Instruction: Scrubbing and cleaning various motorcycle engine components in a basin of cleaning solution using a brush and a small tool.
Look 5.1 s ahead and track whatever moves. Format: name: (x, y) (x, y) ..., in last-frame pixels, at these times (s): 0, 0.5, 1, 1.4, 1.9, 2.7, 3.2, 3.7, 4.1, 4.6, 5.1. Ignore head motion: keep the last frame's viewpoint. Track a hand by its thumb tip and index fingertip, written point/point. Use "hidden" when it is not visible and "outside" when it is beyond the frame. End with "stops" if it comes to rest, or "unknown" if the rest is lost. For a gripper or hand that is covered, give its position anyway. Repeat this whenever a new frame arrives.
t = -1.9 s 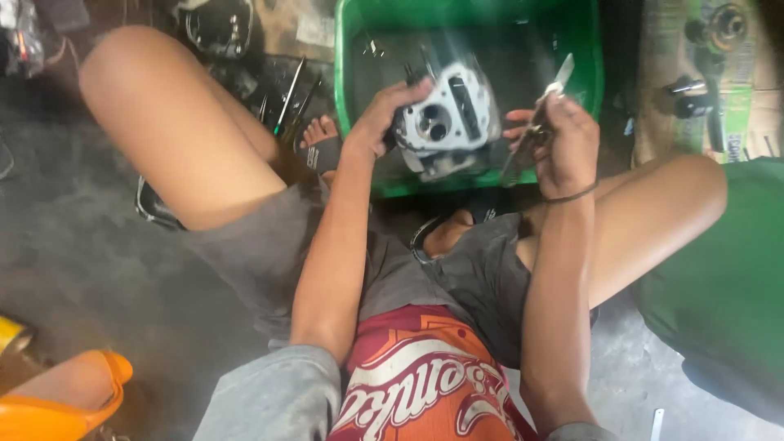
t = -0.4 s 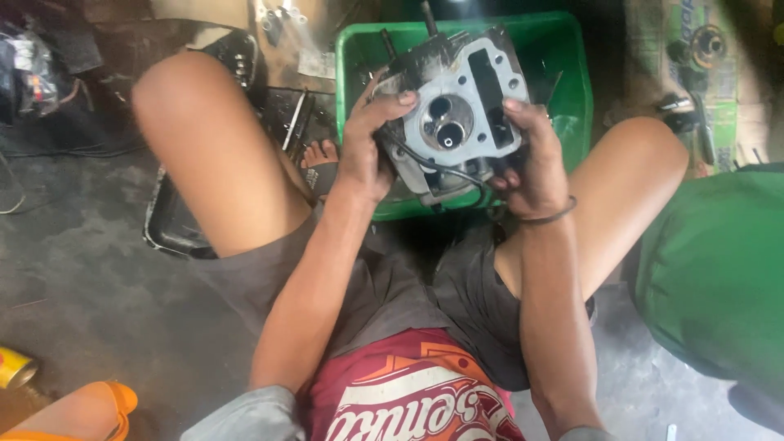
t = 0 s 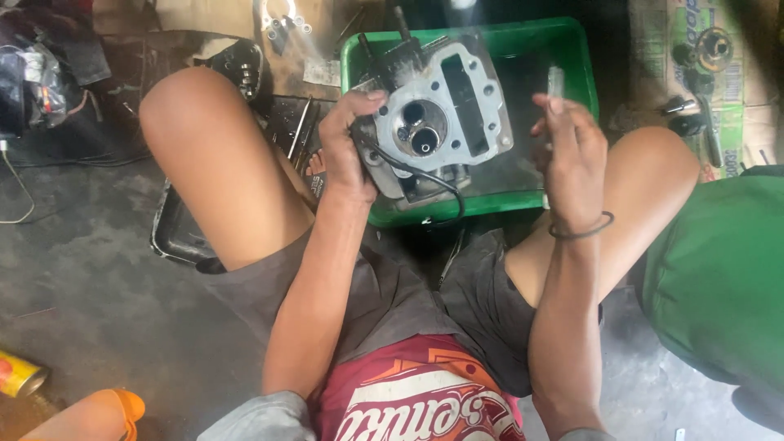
metal engine cylinder head: (431, 118) (457, 144) (445, 140) (441, 143) (442, 144) (440, 142) (444, 147) (443, 149) (442, 146) (439, 146) (438, 132)
metal utility knife: (552, 113) (523, 172) (521, 149) (501, 151) (494, 153) (499, 156) (512, 161) (507, 155) (513, 150) (511, 151) (572, 103)
left hand: (358, 98)/(367, 98) (412, 123)/(418, 101) (406, 109)/(412, 105) (405, 115)/(407, 103) (408, 120)/(411, 105) (406, 121)/(409, 113) (415, 125)/(418, 106) (415, 125)/(415, 102) (413, 127)/(414, 103) (409, 123)/(409, 101) (381, 88)/(394, 86)
right hand: (558, 101)/(529, 116) (530, 142)/(536, 119) (498, 149)/(502, 115) (482, 155)/(481, 132) (481, 156)/(477, 131) (483, 158)/(479, 133) (505, 148)/(499, 154) (494, 145)/(499, 162) (503, 137)/(506, 151) (499, 141)/(500, 153) (537, 144)/(548, 49)

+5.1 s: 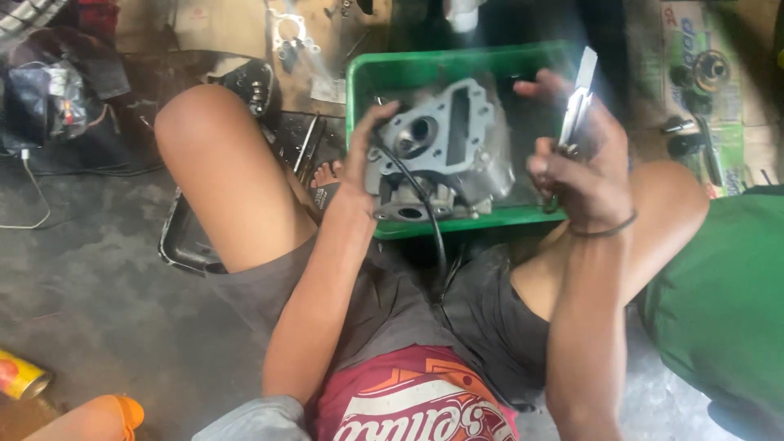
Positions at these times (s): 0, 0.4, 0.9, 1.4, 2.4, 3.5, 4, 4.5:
metal engine cylinder head: (441, 152) (455, 175) (440, 178) (458, 173) (463, 144) (467, 149) (457, 162) (464, 165)
metal utility knife: (570, 129) (543, 156) (513, 182) (519, 208) (515, 227) (520, 224) (535, 192) (537, 158)
left hand: (387, 110)/(400, 108) (402, 109)/(445, 139) (365, 112)/(370, 110) (409, 84)/(430, 108) (375, 70)/(419, 78) (344, 86)/(432, 109) (433, 113)/(411, 108) (446, 125)/(452, 122)
right hand: (536, 167)/(546, 78) (506, 222)/(517, 110) (492, 167)/(496, 119) (510, 152)/(490, 160) (495, 185)/(491, 185) (504, 183)/(505, 181) (509, 181)/(507, 169) (502, 144)/(513, 148)

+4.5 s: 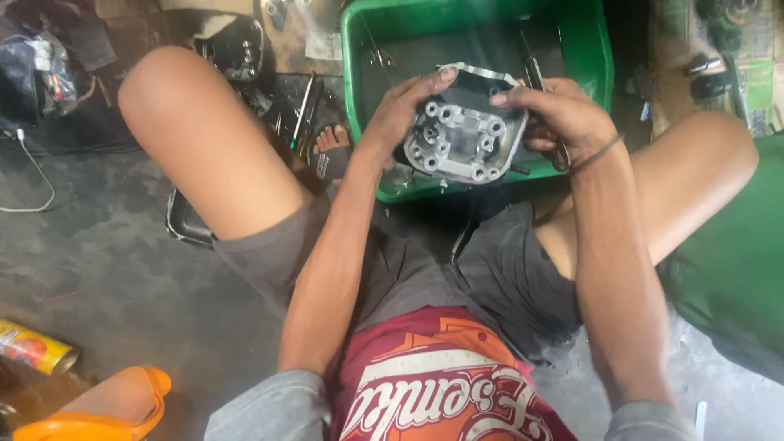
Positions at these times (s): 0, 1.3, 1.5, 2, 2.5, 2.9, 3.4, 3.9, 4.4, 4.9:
metal engine cylinder head: (466, 126) (413, 75) (413, 72) (416, 76) stops
metal utility knife: (545, 113) (527, 176) (580, 146) (525, 178) (502, 168) (506, 166) (494, 170) (502, 171) (504, 165) (510, 163)
left hand: (443, 83)/(451, 79) (366, 43)/(379, 62) (354, 45)/(368, 28) (356, 48)/(368, 37) (357, 44)/(372, 40) (360, 46)/(376, 60) (360, 45)/(377, 43) (362, 46)/(374, 39) (360, 45)/(371, 36) (371, 48)/(381, 57)
right hand: (506, 101)/(518, 104) (524, 142)/(503, 136) (583, 140)/(543, 118) (487, 145)/(502, 139) (465, 137)/(476, 131) (466, 139)/(474, 133) (462, 142)/(469, 138) (462, 142)/(470, 142) (471, 137)/(482, 134) (466, 142)/(476, 142)

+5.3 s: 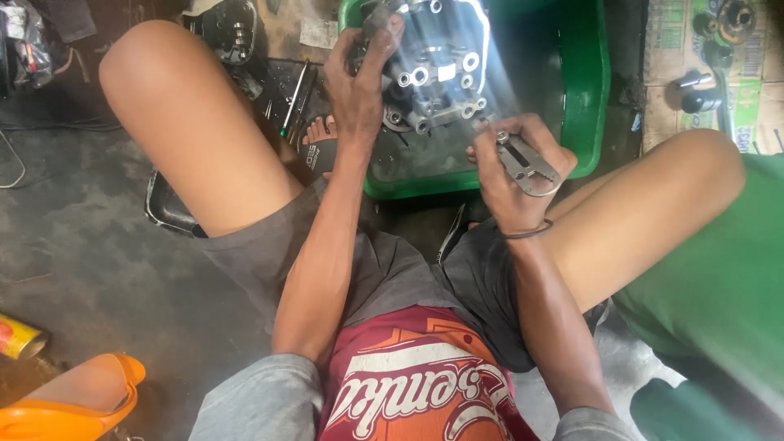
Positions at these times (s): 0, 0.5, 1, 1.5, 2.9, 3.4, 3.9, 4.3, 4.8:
metal utility knife: (521, 158) (529, 157) (522, 158) (528, 155) (518, 155) (532, 149) (531, 148) (531, 150) (542, 140)
left hand: (387, 38)/(388, 34) (381, 34)/(389, 49) (376, 29)/(386, 24) (377, 29)/(389, 24) (382, 30)/(392, 50) (391, 36)/(393, 42) (382, 32)/(386, 45) (380, 31)/(388, 51) (379, 29)/(387, 54)
right hand: (481, 129)/(493, 135) (484, 129)/(494, 133) (485, 127)/(494, 129) (488, 122)/(497, 128) (483, 128)/(495, 130) (481, 126)/(496, 130) (486, 117)/(491, 120) (487, 123)/(486, 126) (499, 113)/(496, 116)

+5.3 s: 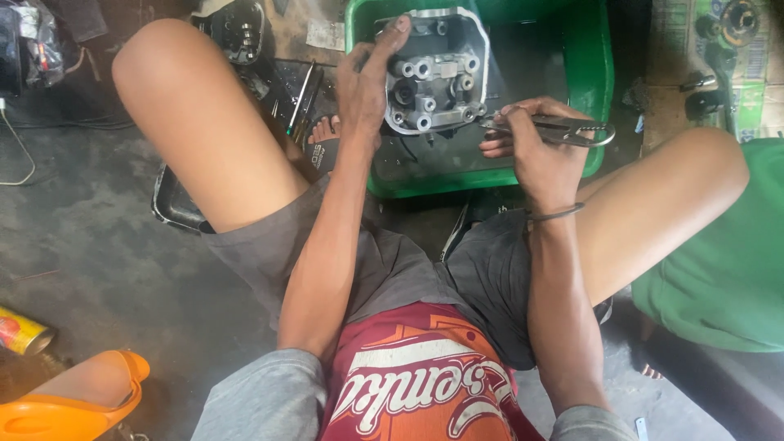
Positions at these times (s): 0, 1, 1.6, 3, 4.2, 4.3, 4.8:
metal engine cylinder head: (435, 72) (435, 74) (434, 73) (372, 60) (349, 31) (349, 36) (342, 38)
metal utility knife: (554, 129) (557, 138) (554, 135) (467, 129) hidden hidden (292, 156)
left hand: (397, 32)/(402, 55) (398, 29)/(401, 60) (398, 32)/(401, 61) (301, 40)/(316, 19) (276, 29)/(293, 14) (277, 32)/(295, 18) (266, 35)/(301, 44)
right hand: (514, 109)/(506, 115) (511, 119)/(506, 123) (508, 115)/(505, 119) (456, 138)/(453, 129) (339, 166)/(339, 151) (345, 172)/(346, 159) (440, 89)/(434, 86)

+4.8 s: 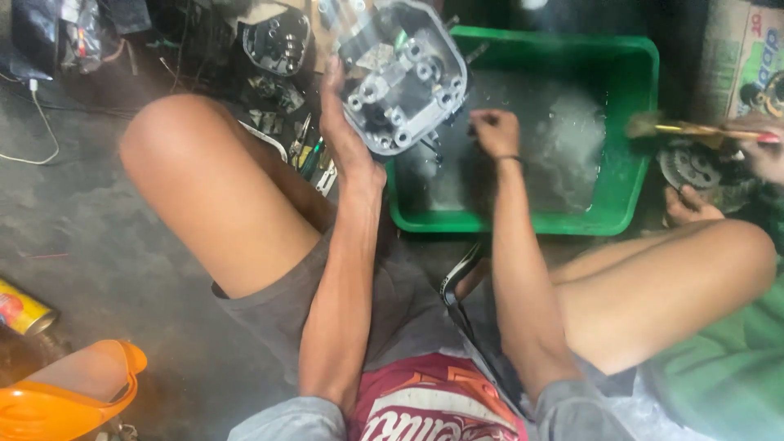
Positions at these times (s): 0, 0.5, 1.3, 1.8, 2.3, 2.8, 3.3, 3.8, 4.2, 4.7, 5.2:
metal engine cylinder head: (404, 81) (406, 92) (426, 102) (427, 112) (429, 118) (429, 121) (435, 117) (432, 116) (432, 113) (442, 115) (491, 133)
wooden-handled paintbrush: hidden hidden (557, 138) (520, 146) (523, 144) (527, 152) (555, 152) (539, 163) (534, 163) (564, 163) (547, 169)
left hand: (329, 72)/(361, 81) (347, 81)/(359, 79) (382, 79)/(395, 98) (389, 92)/(394, 94) (398, 94)/(395, 118) (397, 96)/(393, 129) (400, 93)/(403, 78) (394, 90)/(401, 80) (393, 87)/(400, 78) (409, 98)/(415, 102) (509, 176)/(474, 131)
right hand: (477, 121)/(472, 117) (439, 77)/(447, 79) (595, 131)/(602, 146) (510, 140)/(529, 120) (505, 133)/(510, 129) (501, 144)/(495, 133) (527, 146)/(535, 135) (518, 150)/(514, 148) (513, 143)/(512, 128) (542, 147)/(544, 129) (535, 141)/(521, 147)

